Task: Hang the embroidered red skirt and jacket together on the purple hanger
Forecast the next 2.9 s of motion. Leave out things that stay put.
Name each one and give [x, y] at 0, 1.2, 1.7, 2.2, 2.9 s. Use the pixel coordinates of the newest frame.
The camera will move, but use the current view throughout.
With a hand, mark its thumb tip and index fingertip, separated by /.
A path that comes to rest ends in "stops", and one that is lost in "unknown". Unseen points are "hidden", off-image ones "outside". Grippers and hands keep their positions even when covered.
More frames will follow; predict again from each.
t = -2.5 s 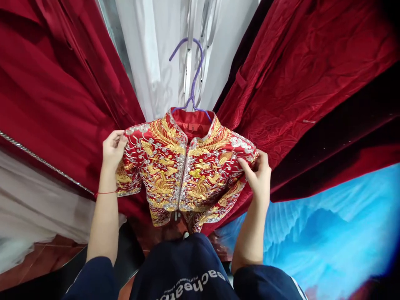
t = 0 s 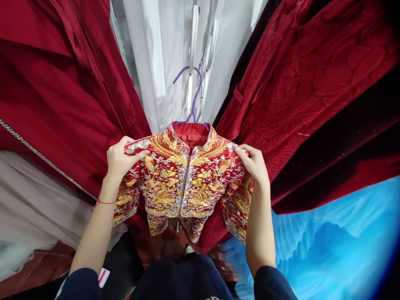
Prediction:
red and gold embroidered jacket: [186, 177] [183, 180] [182, 179] [180, 185] [177, 186]
left hand: [147, 150]/[135, 147] [107, 206]/[102, 209] [94, 234]/[93, 236] [68, 233]/[68, 228] [148, 205]/[145, 189]
right hand: [235, 149]/[236, 156] [248, 224]/[249, 224] [248, 270]/[246, 263] [281, 291]/[278, 286] [209, 217]/[215, 201]

